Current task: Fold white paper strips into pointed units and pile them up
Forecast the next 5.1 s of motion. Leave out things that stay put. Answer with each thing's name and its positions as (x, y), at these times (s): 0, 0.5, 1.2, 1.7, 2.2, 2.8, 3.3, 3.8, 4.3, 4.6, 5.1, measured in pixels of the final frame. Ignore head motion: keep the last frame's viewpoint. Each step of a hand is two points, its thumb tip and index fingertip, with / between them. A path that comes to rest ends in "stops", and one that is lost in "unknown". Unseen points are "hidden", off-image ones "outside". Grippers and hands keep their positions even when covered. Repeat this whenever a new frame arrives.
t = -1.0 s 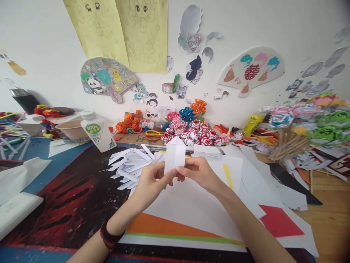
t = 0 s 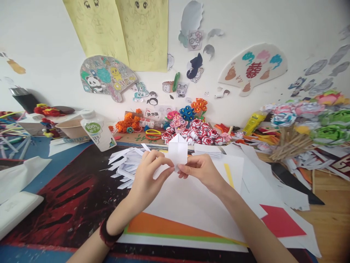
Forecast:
white paper piece with pointed folds: (178, 153) (183, 155) (185, 158) (185, 156) (184, 156) (183, 157) (183, 157) (181, 154) (183, 154) (185, 153) (186, 152)
left hand: (172, 166)/(173, 167) (172, 163)/(171, 169) (175, 166)/(172, 174) (175, 166)/(172, 173) (175, 167)/(170, 174) (175, 167)/(170, 175) (175, 168)/(170, 175) (174, 165)/(171, 177) (174, 166)/(174, 178) (180, 170)/(178, 178) (178, 169)/(178, 179)
right hand: (180, 168)/(176, 169) (174, 173)/(172, 168) (177, 172)/(175, 173) (178, 172)/(177, 172) (177, 171)/(176, 171) (177, 175)/(177, 173) (177, 175)/(175, 174) (178, 171)/(178, 175) (179, 170)/(180, 174) stops

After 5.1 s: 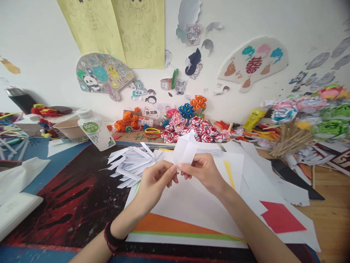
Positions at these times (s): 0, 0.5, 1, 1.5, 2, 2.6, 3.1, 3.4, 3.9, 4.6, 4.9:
white paper piece with pointed folds: (185, 150) (184, 153) (178, 163) (177, 166) (178, 171) (178, 174) stops
left hand: (177, 167)/(177, 177) (173, 165)/(170, 180) (169, 165)/(163, 177) (169, 167)/(168, 168) (170, 170)/(173, 169) (172, 170)/(174, 170) (173, 174)/(175, 172) (174, 176)/(175, 173) (174, 177)/(173, 176) (172, 177)/(173, 176) (172, 173)/(172, 174)
right hand: (180, 166)/(182, 171) (177, 170)/(177, 173) (186, 157)/(182, 162) (182, 170)/(187, 170) (186, 172)/(185, 168) (187, 170)/(184, 169) (187, 169)/(183, 172) (186, 171)/(182, 170) (186, 172)/(183, 173) (193, 174)/(183, 173) (194, 174)/(183, 172)

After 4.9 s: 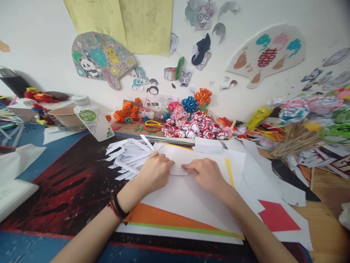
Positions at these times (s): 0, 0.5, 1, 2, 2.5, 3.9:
white paper piece with pointed folds: (178, 170) (179, 171) (181, 178) (183, 155) (181, 170) (182, 174)
left hand: (172, 168)/(172, 169) (175, 167)/(175, 167) (180, 170)/(179, 173) (185, 169)/(180, 173) (173, 168)/(171, 172) (176, 171)/(173, 173)
right hand: (194, 169)/(182, 167) (184, 167)/(182, 168) (183, 172)/(184, 174) (189, 157)/(187, 159) (187, 169)/(188, 168) (191, 169)/(187, 172)

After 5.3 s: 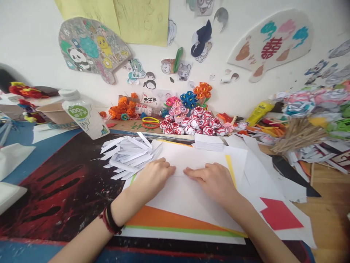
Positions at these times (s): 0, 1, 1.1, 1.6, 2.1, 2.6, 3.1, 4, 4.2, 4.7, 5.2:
white paper piece with pointed folds: (179, 173) (180, 171) (180, 171) (182, 173) (181, 171) (186, 176) (185, 174) (133, 140) hidden hidden hidden
white rectangular paper strip: hidden hidden hidden hidden hidden hidden hidden (204, 139) (203, 140) (203, 139) (205, 125)
left hand: (171, 173)/(172, 175) (174, 169)/(174, 169) (174, 169)/(175, 169) (172, 174)/(169, 178) (175, 172)/(171, 176) (183, 176)/(181, 181) (179, 173)/(177, 176) (135, 142)/(131, 144) (131, 139)/(130, 138) (143, 144)/(144, 147) (175, 153)/(177, 150)
right hand: (193, 173)/(185, 172) (187, 173)/(184, 170) (188, 172)/(184, 169) (191, 172)/(188, 177) (188, 172)/(189, 177) (187, 177)/(186, 182) (194, 174)/(193, 179) (210, 142)/(206, 138) (209, 141)/(206, 140) (207, 139)/(208, 142) (212, 123)/(209, 125)

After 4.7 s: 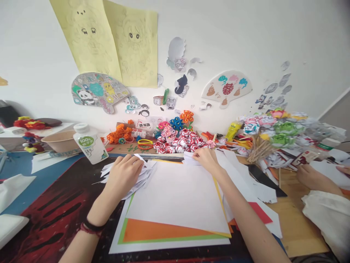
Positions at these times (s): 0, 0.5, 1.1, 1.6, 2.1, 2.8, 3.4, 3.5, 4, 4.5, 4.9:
white rectangular paper strip: (190, 156) (189, 145) (167, 164) (167, 176) (165, 177) (166, 178) (166, 178) (167, 180) (168, 184) (172, 186) (173, 180)
left hand: (142, 164)/(143, 167) (168, 169)/(169, 166) (169, 166)/(171, 173) (168, 167)/(169, 168) (167, 166)/(166, 168) (168, 166)/(167, 169) (168, 166)/(167, 170) (168, 167)/(167, 171) (167, 167)/(167, 172) (169, 169)/(168, 179) (172, 170)/(169, 180)
right hand: (194, 156)/(195, 158) (194, 144)/(192, 145) (168, 167)/(172, 163) (170, 168)/(171, 168) (169, 169)/(170, 169) (170, 168)/(171, 167) (170, 169)/(172, 168) (170, 169)/(172, 170) (170, 171)/(173, 173) (173, 170)/(176, 172) (175, 166)/(177, 169)

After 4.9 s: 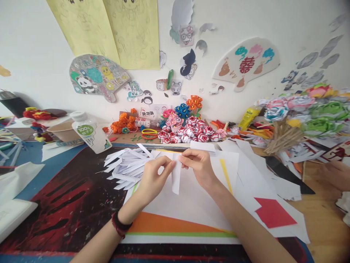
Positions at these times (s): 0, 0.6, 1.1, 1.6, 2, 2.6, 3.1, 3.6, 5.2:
white rectangular paper strip: (177, 173) (180, 168) (186, 161) (180, 163) (177, 165) (173, 178) (187, 161) (180, 163) (175, 168)
left hand: (174, 162)/(172, 172) (179, 166)/(177, 176) (181, 171)/(178, 179) (178, 181)/(173, 176) (177, 177)/(177, 173) (175, 163)/(174, 174) (180, 171)/(180, 186) (181, 172)/(178, 164) (168, 155)/(169, 157)
right hand: (179, 158)/(181, 160) (185, 152)/(186, 154) (190, 147)/(191, 149) (188, 148)/(187, 150) (182, 151)/(183, 154) (175, 157)/(175, 159) (196, 141)/(196, 143) (182, 148)/(182, 153) (171, 162)/(168, 159)

